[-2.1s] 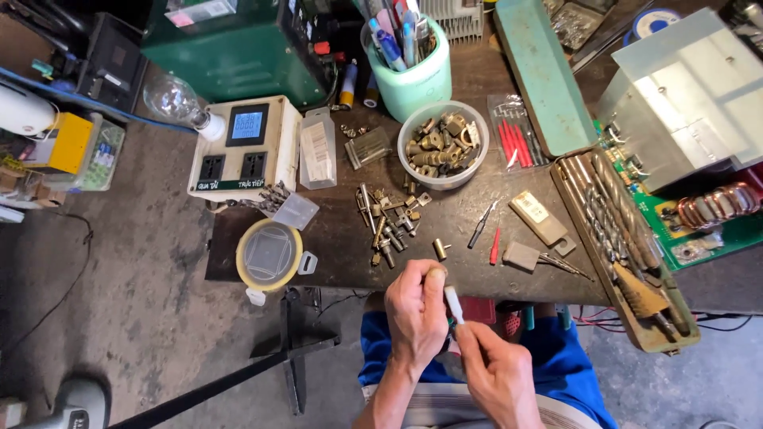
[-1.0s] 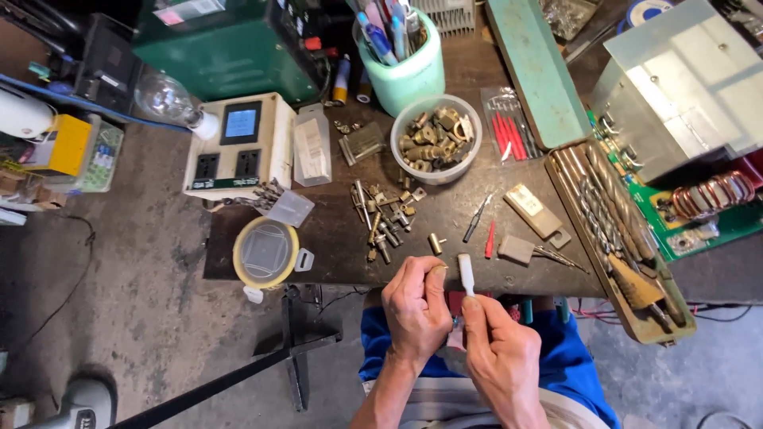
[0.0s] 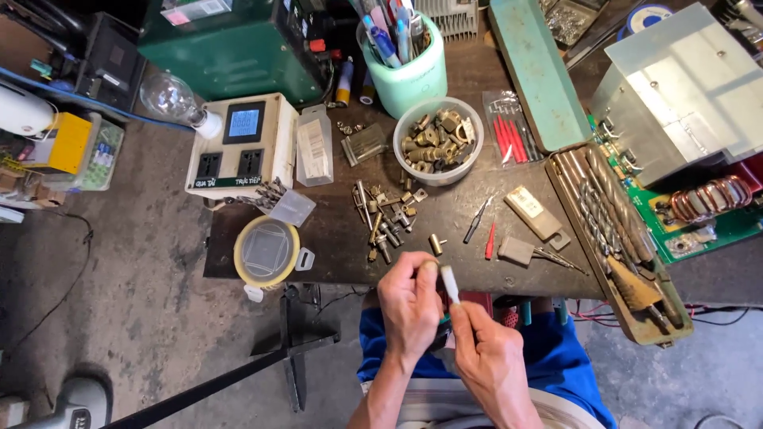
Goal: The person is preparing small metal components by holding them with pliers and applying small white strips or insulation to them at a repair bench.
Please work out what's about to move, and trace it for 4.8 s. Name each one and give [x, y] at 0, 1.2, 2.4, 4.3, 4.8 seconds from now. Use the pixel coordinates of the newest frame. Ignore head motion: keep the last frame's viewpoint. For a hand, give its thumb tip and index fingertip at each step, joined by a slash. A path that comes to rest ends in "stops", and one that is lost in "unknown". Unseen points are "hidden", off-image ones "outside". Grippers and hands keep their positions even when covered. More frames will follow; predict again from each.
white-handled wire brush: [452, 292] [463, 307] [493, 332] hidden [481, 354]
small metal pin: [434, 263] [437, 267] [458, 269] [436, 271] [432, 277]
left hand: [430, 265]/[438, 271] [436, 267]/[438, 266] [456, 278]/[450, 269] [434, 278]/[432, 271] [435, 281]/[439, 278]
right hand: [456, 315]/[450, 320] [469, 330]/[470, 340] [494, 348]/[482, 356] unknown

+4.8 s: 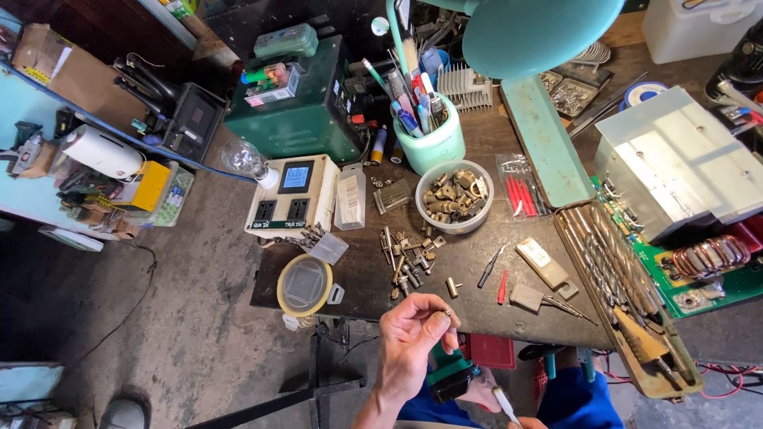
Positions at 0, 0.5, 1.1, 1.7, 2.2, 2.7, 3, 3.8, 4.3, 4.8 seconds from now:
white-handled wire brush: [505, 405] [510, 406] [491, 349] [474, 334] [477, 338] [467, 335] [468, 332] [469, 321] [464, 350] [460, 356]
small metal pin: [446, 313] [450, 307] [466, 306] [461, 312] [457, 308] [454, 307] [455, 308] [457, 307] [442, 314] [444, 332]
left hand: [448, 317]/[452, 315] [446, 313]/[453, 315] [459, 309]/[461, 310] [456, 316]/[457, 320] [453, 310]/[454, 314] [449, 308]/[451, 313] [450, 311]/[453, 313] [453, 314]/[457, 322] [435, 315]/[439, 329] [440, 333]/[446, 346]
right hand: [548, 366]/[559, 343] [512, 405]/[577, 362] [494, 370]/[487, 361] [473, 352]/[464, 342] [478, 359]/[468, 354] [469, 354]/[455, 350] [468, 351]/[456, 345] [473, 339]/[464, 329] [470, 368]/[462, 352] [466, 375]/[463, 360]

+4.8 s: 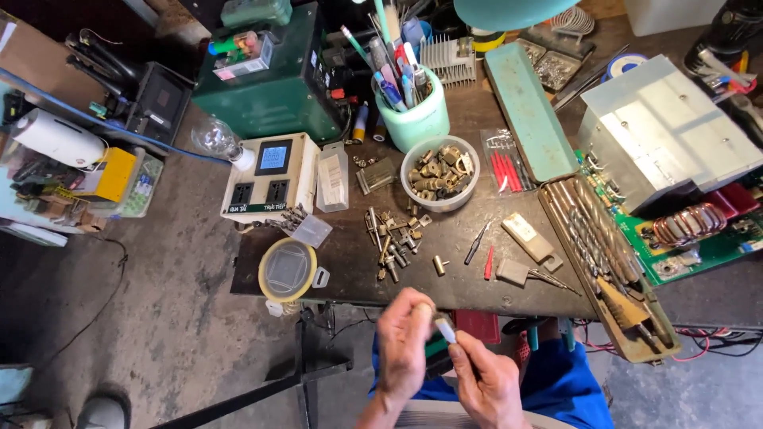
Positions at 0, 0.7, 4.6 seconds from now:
white-handled wire brush: [447, 332] [472, 328] outside
small metal pin: [432, 309] [440, 284] [446, 302]
left hand: [427, 309]/[435, 322] [435, 291]/[441, 299] [447, 307]/[445, 297]
right hand: [454, 351]/[450, 336] [478, 347]/[472, 340] outside

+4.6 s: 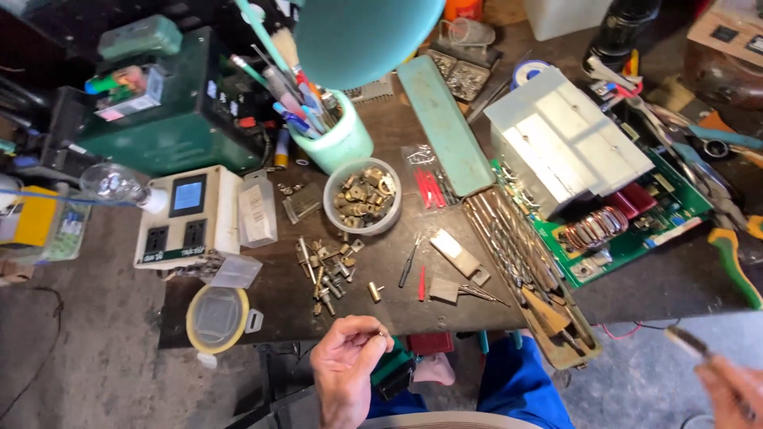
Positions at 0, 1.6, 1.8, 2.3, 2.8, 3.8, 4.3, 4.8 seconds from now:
white-handled wire brush: [697, 349] hidden [660, 280] stops
small metal pin: [383, 335] [392, 325] [383, 322] [351, 316] [379, 306] [386, 293] hidden hidden
slim dark metal tube with wires: [409, 263] [409, 263] [409, 263] [402, 281] [392, 304] stops
left hand: [384, 340]/[381, 330] [394, 329]/[390, 323] [384, 329]/[386, 319] [350, 325]/[352, 315] [374, 317]/[373, 312] [382, 296]/[387, 290] [386, 299]/[394, 287] [394, 303]/[388, 289]

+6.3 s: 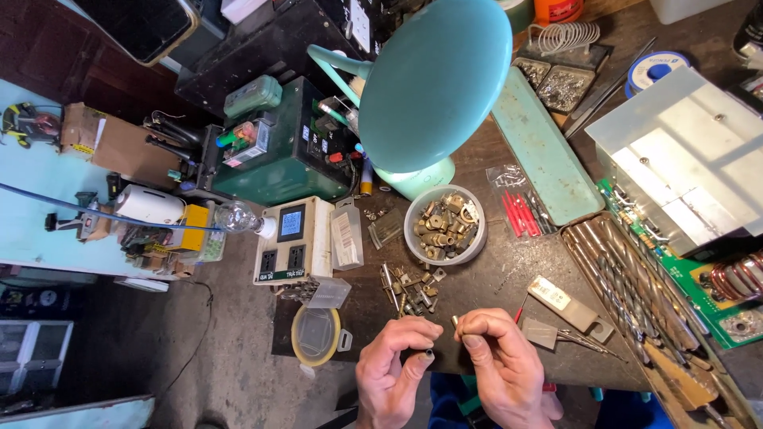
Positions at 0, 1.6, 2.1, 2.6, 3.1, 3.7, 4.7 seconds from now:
small metal pin: [455, 321] [481, 292] stops
slim dark metal tube with wires: [429, 352] hidden [493, 401] outside outside outside outside
right hand: [470, 336]/[466, 335] outside unknown

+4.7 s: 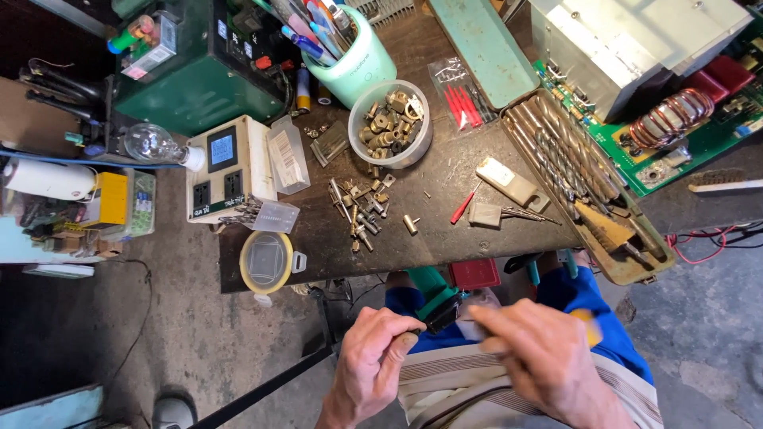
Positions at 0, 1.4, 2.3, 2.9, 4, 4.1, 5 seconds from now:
slim dark metal tube with wires: [418, 331] [434, 338] [439, 334] [438, 332] [438, 329] stops
yellow utility knife: [542, 330] [532, 333] [529, 348] [527, 353] [525, 362] [525, 364] hidden
left hand: [410, 338]/[421, 329] [426, 346]/[429, 339] [434, 346]/[434, 336] [427, 340]/[434, 329] [428, 334]/[432, 327] stops
right hand: [482, 346]/[472, 309] [449, 341]/[451, 336] [449, 339]/[453, 341] [447, 335]/[452, 340] [445, 331]/[463, 349] [443, 331]/[461, 351] [448, 325]/[461, 342]

